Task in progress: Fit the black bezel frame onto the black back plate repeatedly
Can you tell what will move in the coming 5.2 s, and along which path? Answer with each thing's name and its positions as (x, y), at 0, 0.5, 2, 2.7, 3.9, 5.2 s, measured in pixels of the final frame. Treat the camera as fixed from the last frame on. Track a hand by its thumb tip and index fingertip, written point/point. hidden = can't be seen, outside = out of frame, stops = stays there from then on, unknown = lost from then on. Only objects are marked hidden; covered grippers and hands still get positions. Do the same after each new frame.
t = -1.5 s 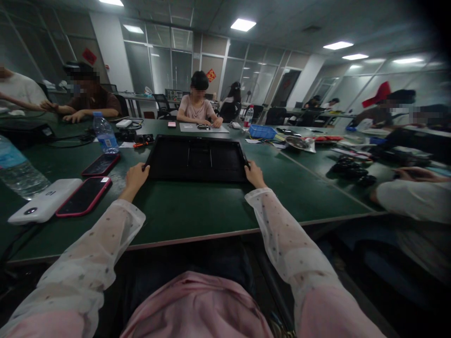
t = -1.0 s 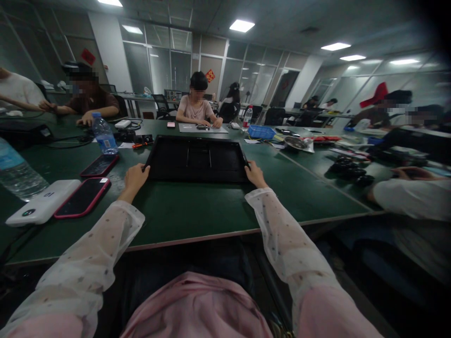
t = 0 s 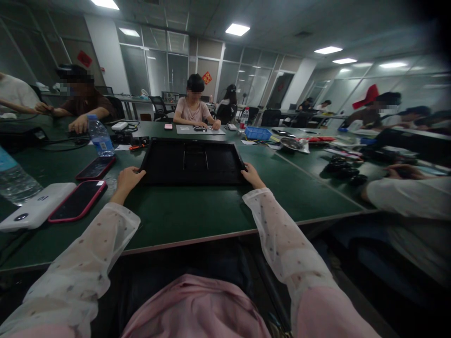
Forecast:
black rectangular bezel frame: (193, 162) (192, 162) (191, 162) (191, 163) (282, 161) (194, 147)
black back plate: (193, 163) (192, 163) (192, 163) (191, 164) (282, 162) (279, 162)
left hand: (144, 172)/(140, 171) (144, 170)/(139, 173) (146, 171)/(140, 173) (138, 169)/(137, 174) (141, 170)/(139, 173) (145, 164)/(128, 152)
right hand: (241, 170)/(240, 162) (241, 168)/(239, 162) (240, 170)/(240, 161) (235, 168)/(237, 159) (276, 164)/(282, 154) (248, 158)/(253, 148)

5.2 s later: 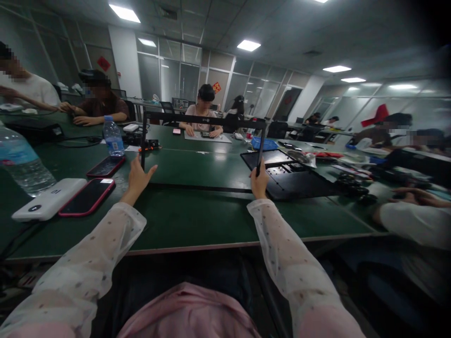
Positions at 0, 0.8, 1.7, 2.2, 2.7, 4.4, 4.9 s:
black rectangular bezel frame: (202, 153) (196, 174) (198, 175) (198, 174) (197, 169) (192, 124) (204, 136)
black back plate: (285, 175) (285, 175) (285, 175) (285, 175) (285, 175) hidden (206, 168)
left hand: (154, 166)/(139, 153) (149, 175)/(147, 175) (169, 178)/(163, 172) (172, 186)/(166, 184) (170, 181)/(165, 180) (157, 161)/(152, 165) (160, 166)/(155, 164)
right hand: (255, 168)/(261, 158) (242, 180)/(240, 173) (243, 184)/(239, 176) (244, 182)/(242, 174) (247, 173)/(244, 173) unknown

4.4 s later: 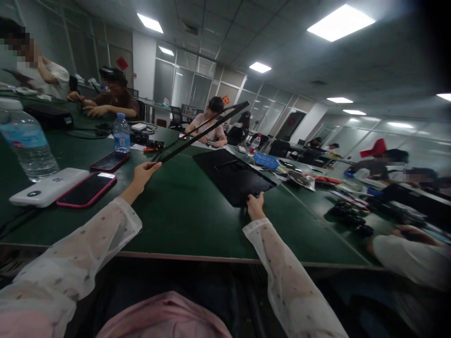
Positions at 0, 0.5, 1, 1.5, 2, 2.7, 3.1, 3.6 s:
black rectangular bezel frame: (202, 132) (212, 145) (211, 169) (209, 175) (197, 174) stops
black back plate: hidden (209, 176) (210, 173) (210, 173) (199, 174) stops
left hand: (163, 163)/(157, 165) (165, 167)/(160, 165) (176, 176)/(171, 173) (175, 182)/(172, 178) (156, 169)/(151, 165) (153, 172)/(150, 170) stops

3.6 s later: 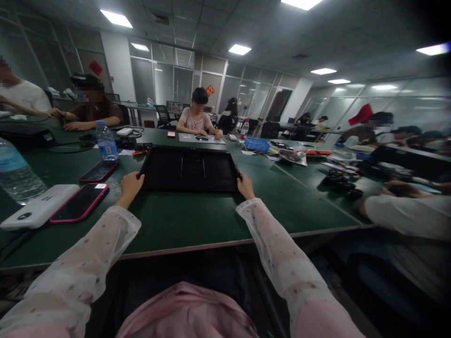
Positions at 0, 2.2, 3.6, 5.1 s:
black rectangular bezel frame: (190, 169) hidden (193, 159) (195, 175)
black back plate: (190, 169) hidden (282, 174) (282, 174)
left hand: (143, 175)/(140, 175) (141, 173)/(136, 170) (142, 170)/(136, 163) (169, 192)/(163, 189)

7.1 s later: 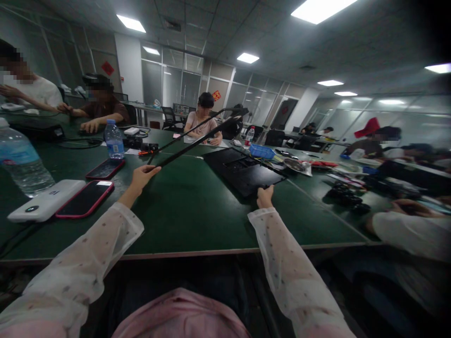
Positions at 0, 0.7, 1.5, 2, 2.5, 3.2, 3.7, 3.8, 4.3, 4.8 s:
black rectangular bezel frame: (198, 138) (199, 166) (201, 172) (199, 171) (196, 173) (196, 173) (196, 172) (195, 172) (195, 171) (194, 174)
black back plate: (243, 170) (201, 172) (201, 172) (200, 172) (197, 174) (197, 174) (197, 173) (196, 173) (196, 172) (194, 175)
left hand: (162, 167)/(157, 169) (169, 181)/(163, 176) (170, 184)/(165, 184) (152, 176)/(151, 169) (149, 174)/(147, 173) (149, 174)/(147, 173) (149, 174)/(147, 172) (149, 174)/(147, 172) (151, 174)/(147, 175) (144, 173)/(142, 173)
right hand: (255, 185)/(266, 174) (246, 174)/(246, 173) (244, 182)/(245, 175) (245, 184)/(244, 177) (243, 183)/(242, 175) (244, 184)/(242, 176) (244, 184)/(243, 176) (243, 184)/(243, 176) (241, 182)/(242, 175) (237, 181)/(239, 177)

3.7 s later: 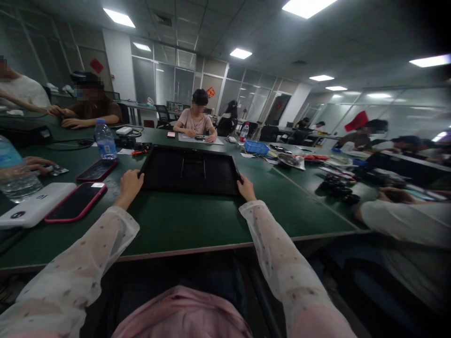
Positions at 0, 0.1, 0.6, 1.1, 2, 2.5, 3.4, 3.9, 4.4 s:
black rectangular bezel frame: (190, 170) (190, 169) (190, 168) (189, 172) (209, 168) (278, 174) (246, 152) (194, 160) (190, 176)
black back plate: (191, 171) (191, 170) (191, 169) (189, 173) (209, 169) (278, 175) stops
left hand: (142, 173)/(140, 172) (142, 173)/(140, 172) (144, 173)/(141, 175) (137, 172)/(135, 173) (136, 172)/(136, 172) (137, 173)/(136, 172) (139, 172)/(137, 171) (143, 169)/(133, 161) (142, 178)/(139, 177)
right hand: (238, 180)/(237, 172) (238, 180)/(237, 172) (235, 178)/(237, 171) (232, 177)/(233, 173) (246, 177)/(246, 170) (276, 186)/(296, 182) (255, 168)/(262, 155) (243, 170)/(249, 162) unknown

